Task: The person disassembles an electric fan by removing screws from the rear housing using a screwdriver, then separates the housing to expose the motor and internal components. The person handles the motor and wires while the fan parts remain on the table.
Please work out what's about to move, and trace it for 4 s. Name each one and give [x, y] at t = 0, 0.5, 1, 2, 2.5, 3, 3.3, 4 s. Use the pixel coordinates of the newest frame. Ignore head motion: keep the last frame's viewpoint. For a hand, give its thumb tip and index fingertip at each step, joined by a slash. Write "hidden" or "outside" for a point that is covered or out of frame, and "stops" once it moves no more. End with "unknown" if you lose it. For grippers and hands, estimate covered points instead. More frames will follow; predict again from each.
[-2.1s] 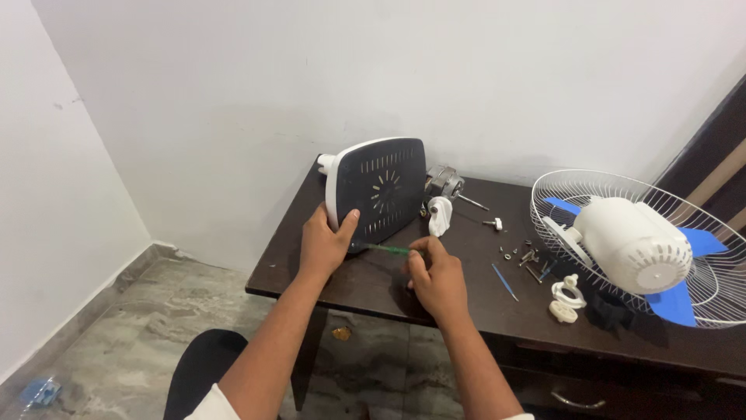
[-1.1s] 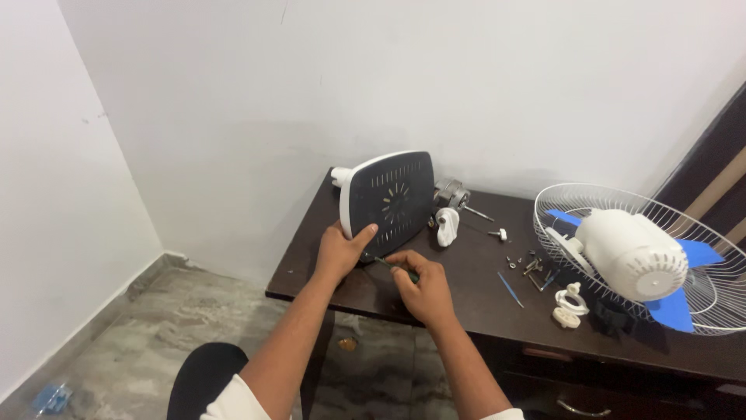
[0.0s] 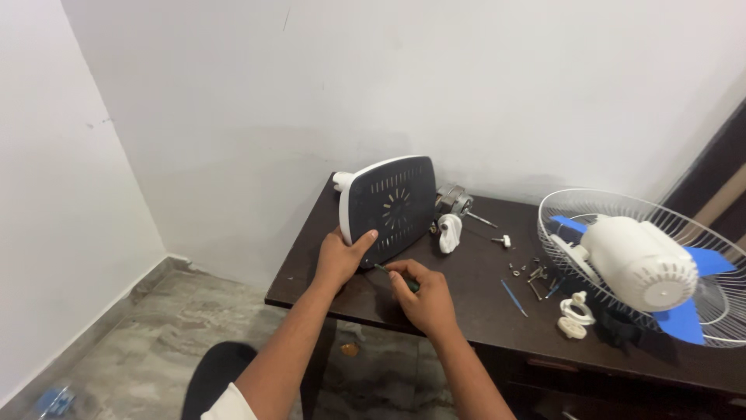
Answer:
green-handled screwdriver: [400, 276] [400, 271] [399, 272] [384, 273] [386, 270] [386, 274] [384, 276] [392, 267]
black vented base cover: [394, 208] [400, 202] [395, 205] [379, 199] [387, 201] stops
right hand: [393, 273]/[390, 268] [396, 268]/[393, 263] [396, 271]/[393, 267] [379, 273]/[383, 268] [382, 270]/[386, 272] [379, 275]/[383, 270] [378, 279]/[376, 271] [396, 255]/[389, 271]

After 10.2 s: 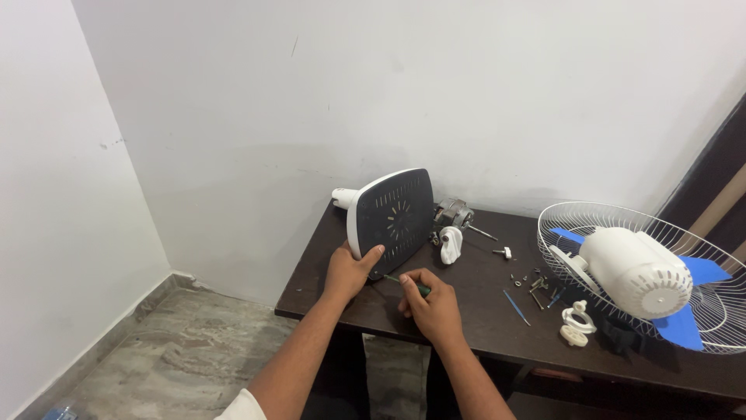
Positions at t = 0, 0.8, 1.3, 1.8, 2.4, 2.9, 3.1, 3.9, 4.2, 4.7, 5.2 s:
green-handled screwdriver: [410, 283] [409, 284] [409, 283] [409, 284] [408, 286] [406, 286] [406, 291] [405, 289] [405, 287] [402, 295] [384, 294]
right hand: [403, 276]/[399, 283] [402, 277]/[400, 283] [402, 276]/[400, 282] [402, 277]/[400, 283] [401, 278]/[400, 283] [402, 281]/[402, 279] [397, 289]/[397, 283] [400, 286]/[400, 281] [399, 286]/[401, 278] [397, 291]/[398, 285] [376, 284]/[387, 276]

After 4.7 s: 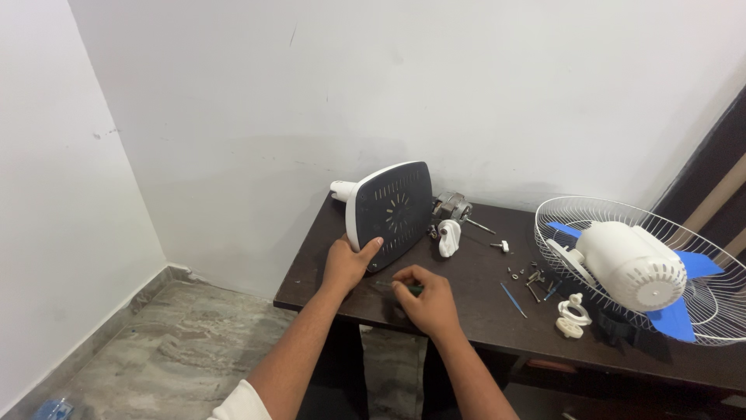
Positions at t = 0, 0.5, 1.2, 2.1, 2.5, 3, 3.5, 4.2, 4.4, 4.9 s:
small metal screw: [375, 265] [375, 265] hidden hidden hidden hidden hidden hidden [417, 248] [415, 254]
right hand: [396, 284]/[397, 278] [375, 277]/[386, 269] [382, 271]/[386, 264] [381, 271]/[386, 266] [380, 267]/[387, 267] [382, 271]/[389, 267] [384, 271]/[390, 268] [412, 250]/[411, 241] [424, 246]/[425, 244] [414, 256]/[419, 253]

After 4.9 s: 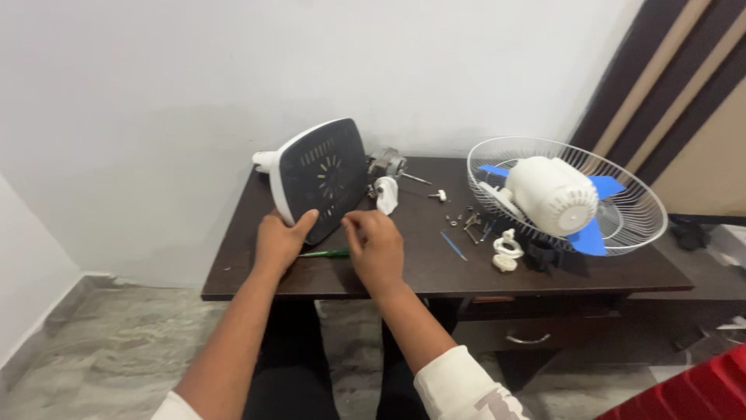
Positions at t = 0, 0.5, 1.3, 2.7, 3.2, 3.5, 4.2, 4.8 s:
white fan base housing: [277, 177] [278, 180] [274, 180] [254, 174] [261, 164] [265, 160] [276, 152] [288, 149]
black vented base cover: [328, 177] [328, 181] [325, 180] [317, 203] [319, 207] [321, 206] [321, 202] [325, 200]
left hand: [314, 214]/[302, 210] [314, 215]/[301, 214] [311, 214]/[299, 212] [264, 225]/[263, 204] [234, 208]/[249, 204] [239, 204]/[244, 192] [252, 206]/[249, 198] [251, 218]/[254, 211]
right hand: [345, 223]/[350, 219] [469, 216]/[466, 215] [476, 224]/[474, 221] [377, 216]/[384, 220] [388, 211]/[384, 209] [388, 213]/[385, 212] [370, 218]/[386, 202] [366, 225]/[388, 200]

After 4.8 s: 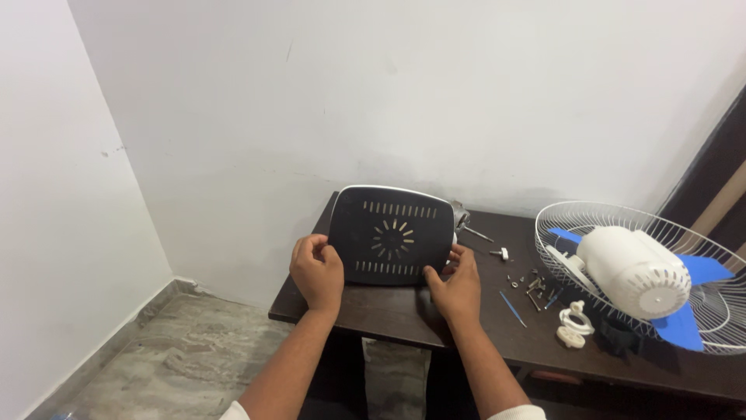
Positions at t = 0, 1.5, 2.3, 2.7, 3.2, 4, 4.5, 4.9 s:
white fan base housing: [364, 188] [371, 184] [395, 192] [399, 186] [399, 186] [389, 226] [395, 225] [397, 223]
black vented base cover: [392, 239] [386, 235] [382, 249] [394, 248] [404, 243] outside outside [743, 317]
left hand: [323, 247]/[327, 241] [330, 252]/[323, 223] [323, 231]/[322, 226] [288, 234]/[315, 229] [305, 222]/[331, 236] [345, 233]/[333, 231] stops
right hand: [428, 269]/[452, 247] [437, 273]/[447, 246] [432, 268]/[447, 261] [445, 263]/[444, 252] [459, 259]/[456, 250] outside outside outside

